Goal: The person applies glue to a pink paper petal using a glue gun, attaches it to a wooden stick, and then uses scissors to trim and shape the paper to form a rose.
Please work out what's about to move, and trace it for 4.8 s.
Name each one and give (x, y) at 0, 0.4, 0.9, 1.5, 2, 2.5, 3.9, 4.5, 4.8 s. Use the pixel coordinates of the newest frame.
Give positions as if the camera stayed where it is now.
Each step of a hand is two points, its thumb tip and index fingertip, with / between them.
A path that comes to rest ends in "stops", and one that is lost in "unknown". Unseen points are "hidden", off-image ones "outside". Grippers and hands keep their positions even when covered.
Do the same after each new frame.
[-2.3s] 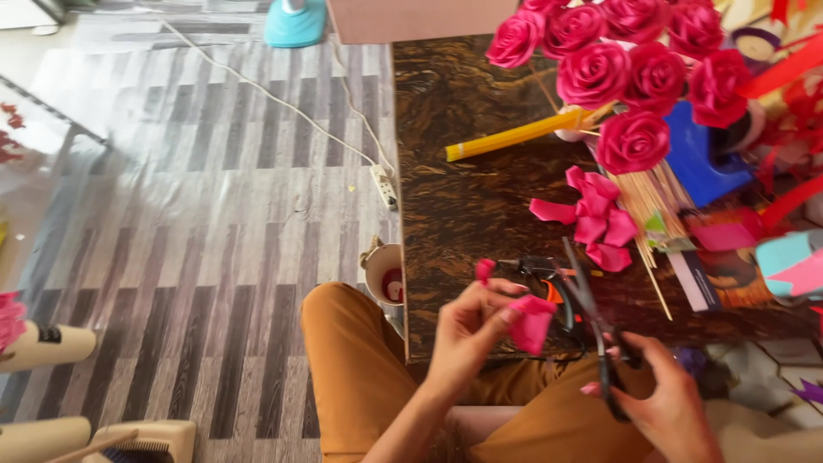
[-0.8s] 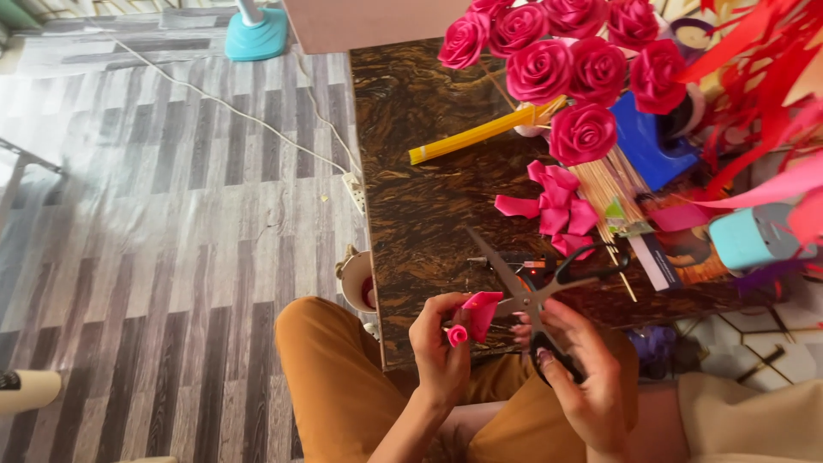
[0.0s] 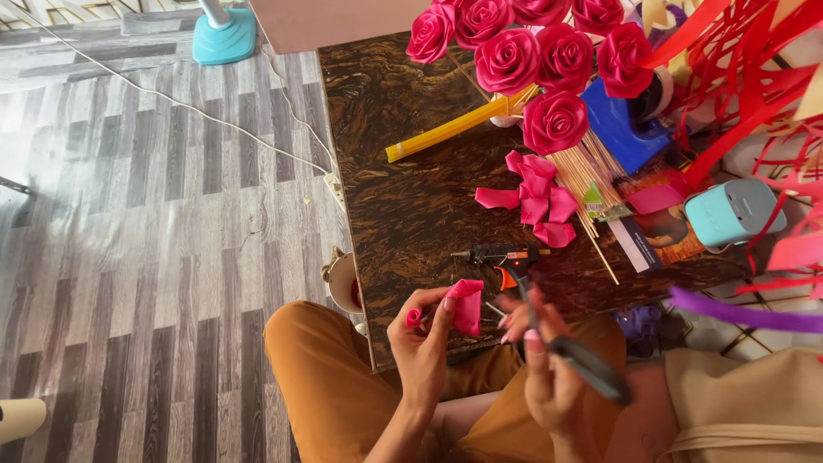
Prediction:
black-handled scissors: (545, 334) (475, 339) (469, 334) (469, 332) (468, 330) (470, 330) (468, 337) (486, 327) (500, 328)
wooden stick with pink rosebud: (414, 320) (396, 321) (391, 345) (409, 373) (427, 388) (430, 397) (426, 412) (427, 412) (410, 387)
left hand: (450, 297)/(457, 294) (446, 312)/(458, 310) (445, 315)/(454, 306) (446, 325)/(456, 313) (451, 341)/(453, 312) (449, 333)/(458, 314) (460, 360)/(454, 324) (453, 330)/(460, 320) (460, 327)/(465, 315)
right hand: (536, 337)/(520, 300) (488, 340)/(474, 302) (471, 359)/(475, 299) (469, 362)/(470, 291) (468, 358)/(461, 296) (483, 356)/(467, 295) (475, 365)/(466, 300) (496, 346)/(470, 293) (508, 356)/(480, 298)

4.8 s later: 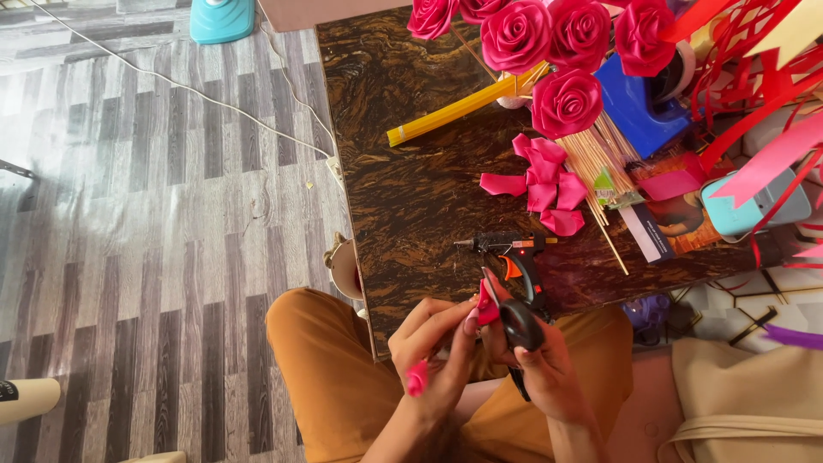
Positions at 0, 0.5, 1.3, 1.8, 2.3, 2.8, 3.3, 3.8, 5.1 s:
black-handled scissors: (512, 316) (478, 321) (475, 325) (473, 320) (484, 319) (479, 334) (478, 326) (513, 319) (655, 206)
pink petal: (486, 305) (488, 282) (488, 295) (489, 294) (469, 292) (487, 293) (487, 292) (488, 306) (445, 300)
wooden stick with pink rosebud: (418, 377) (410, 333) (431, 384) (427, 382) (427, 378) (429, 374) (431, 388) (431, 388) (366, 314)
left hand: (470, 315)/(476, 303) (464, 306)/(472, 298) (452, 344)/(466, 309) (462, 333)/(466, 316) (464, 313)/(471, 305) (487, 349)/(468, 305) (471, 334)/(467, 310) (471, 320)/(476, 310) (424, 297)/(428, 295)
right hand: (521, 346)/(491, 284) (495, 348)/(483, 281) (475, 353)/(470, 280) (479, 348)/(472, 290) (505, 337)/(478, 287) (492, 365)/(487, 281) (491, 349)/(477, 287) (522, 338)/(487, 280) (650, 208)/(661, 190)

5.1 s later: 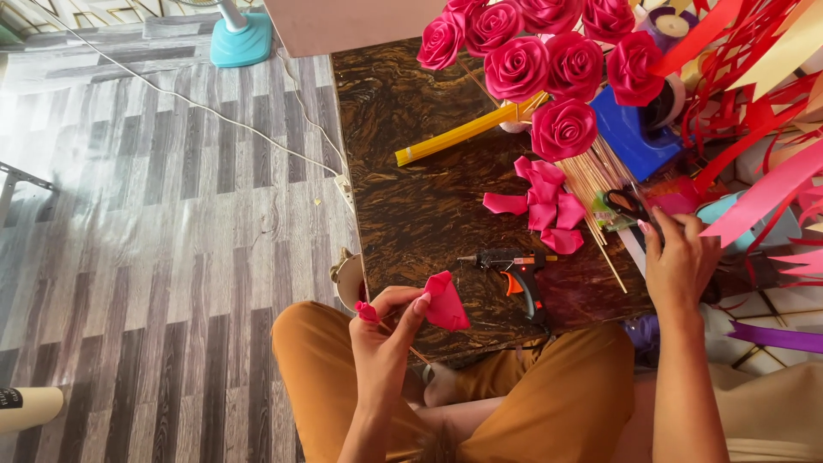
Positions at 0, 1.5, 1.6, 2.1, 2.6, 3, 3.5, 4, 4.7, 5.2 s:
black-handled scissors: (647, 221) (667, 239) stops
black and orange glue gun: (512, 264) (512, 264) (512, 264) (512, 264) (512, 264) (512, 264) (512, 264) (503, 266) (579, 280) (567, 285)
pink petal: (445, 304) (489, 302) (485, 307) (482, 306) (478, 313) (488, 320) (447, 294) (456, 289) (452, 276) (516, 303)
wooden stick with pink rosebud: (370, 315) (435, 325) (432, 322) (435, 318) (422, 313) (418, 319) (376, 312) (388, 303) (390, 288) (451, 304)
left hand: (425, 300)/(429, 298) (472, 304)/(483, 330) (470, 302)/(483, 321) (479, 314)/(483, 321) (479, 306)/(482, 318) (474, 313)/(480, 316) (425, 301)/(438, 304) (438, 297)/(442, 298) (434, 286)/(443, 283) (497, 317)/(501, 314)
right hand: (644, 224)/(654, 207) (481, 339)/(482, 311) (502, 336)/(504, 316) (465, 328)/(460, 321) (735, 309)/(696, 317) (506, 324)/(508, 320) (518, 294)/(558, 301) (494, 294)/(540, 293) (567, 303)/(573, 288) (532, 303)/(544, 290)

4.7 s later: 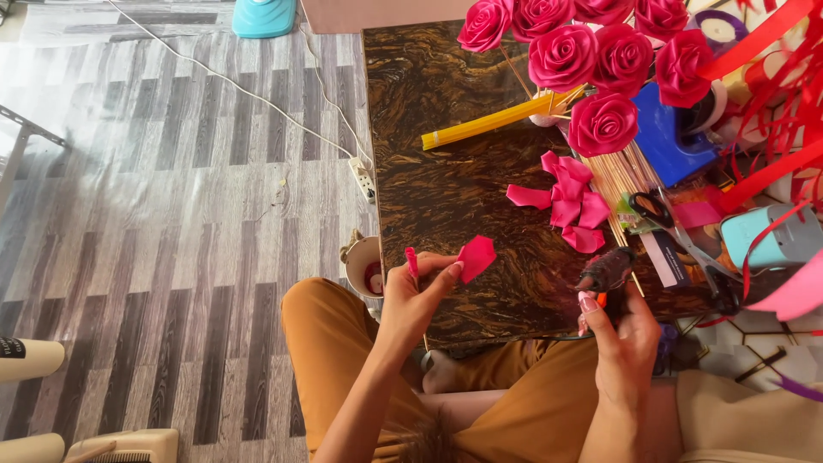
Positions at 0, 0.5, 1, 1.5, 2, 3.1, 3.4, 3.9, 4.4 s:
black and orange glue gun: (610, 270) (596, 274) (572, 273) (567, 273) (598, 281) (569, 265) (568, 269) (574, 271) (588, 273)
pink petal: (476, 258) (535, 291) (527, 294) (501, 281) (505, 262) (501, 255) (496, 253) (493, 252) (494, 261)
wooden stick with pink rosebud: (413, 265) (471, 286) (454, 282) (442, 268) (442, 248) (450, 238) (446, 237) (433, 234) (431, 240)
left hand: (457, 267)/(465, 265) (517, 302)/(520, 300) (498, 295)/(499, 305) (487, 282)/(488, 292) (483, 262)/(485, 276) (489, 253)/(486, 273) (486, 254)/(483, 272) (480, 251)/(479, 267) (482, 259)/(479, 275)
right hand: (587, 296)/(593, 281) (551, 293)/(564, 282) (540, 296)/(553, 281) (538, 307)/(552, 273) (580, 301)/(621, 265) (566, 289)/(591, 275) (568, 293)/(596, 273) (573, 298)/(594, 298) (585, 299)/(606, 297)

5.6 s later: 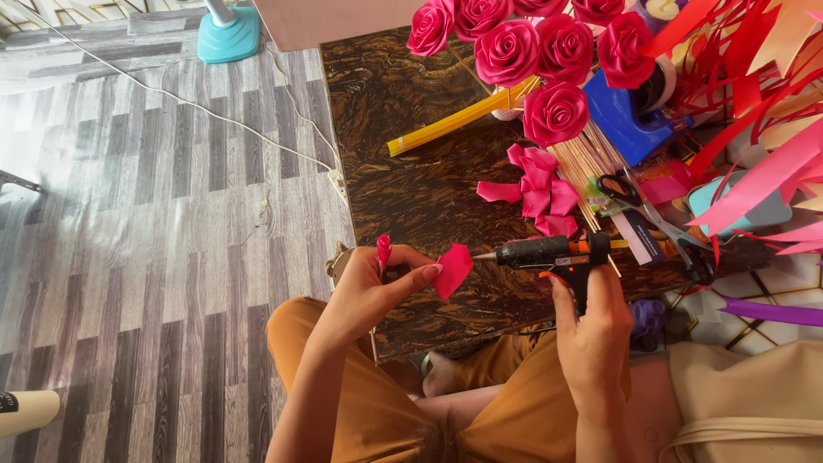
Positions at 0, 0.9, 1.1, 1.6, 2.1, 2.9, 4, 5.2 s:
black and orange glue gun: (553, 253) (521, 248) (501, 258) (491, 259) stops
pink petal: (451, 270) (445, 293) (444, 294) (452, 304) (505, 356) (499, 384) (510, 299) (512, 307)
wooden stick with pink rosebud: (383, 253) (366, 283) (360, 288) (369, 290) (429, 313) (424, 302) (439, 247) (444, 300)
left hand: (438, 268)/(441, 282) (424, 297)/(426, 301) (424, 300)/(427, 304) (427, 304)/(430, 315) (475, 347)/(471, 355) (464, 320)/(474, 340) (433, 265)/(443, 258) (480, 342)/(475, 335)
right hand: (557, 280)/(578, 267) (513, 275)/(550, 261) (492, 279)/(525, 263) (535, 294)/(540, 287) (498, 333)/(486, 335) (525, 382)/(515, 379) (523, 317)/(531, 308) (538, 328)/(549, 317)

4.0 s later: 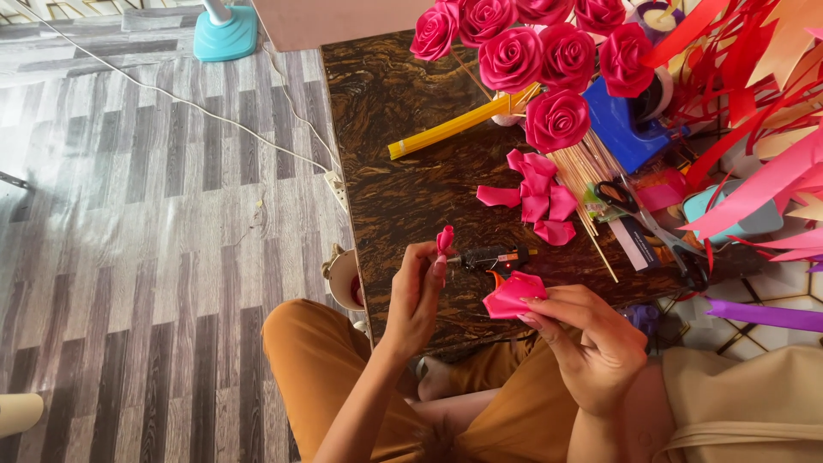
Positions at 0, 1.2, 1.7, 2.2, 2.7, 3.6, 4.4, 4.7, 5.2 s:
pink petal: (514, 296) (516, 305) (498, 295) (512, 284) (494, 283) (508, 304) (493, 334) (493, 338) (500, 349)
wooden stick with pink rosebud: (444, 244) (449, 297) (432, 290) (441, 291) (429, 281) (458, 277) (493, 315) (495, 324) (501, 336)
left hand: (438, 263)/(447, 256) (485, 339)/(479, 332) (482, 315)/(479, 315) (486, 316)/(489, 319) (478, 302)/(480, 305) (464, 294)/(497, 290) (486, 322)/(475, 332) (492, 325)/(476, 334) (500, 321)/(485, 340)
right hand: (527, 314)/(535, 305) (542, 325)/(552, 315) (513, 330)/(519, 314) (525, 304)/(529, 299) (509, 301)/(511, 290) (524, 330)/(523, 313) (515, 353)/(516, 339) (515, 362)/(518, 343) (519, 374)/(520, 358)

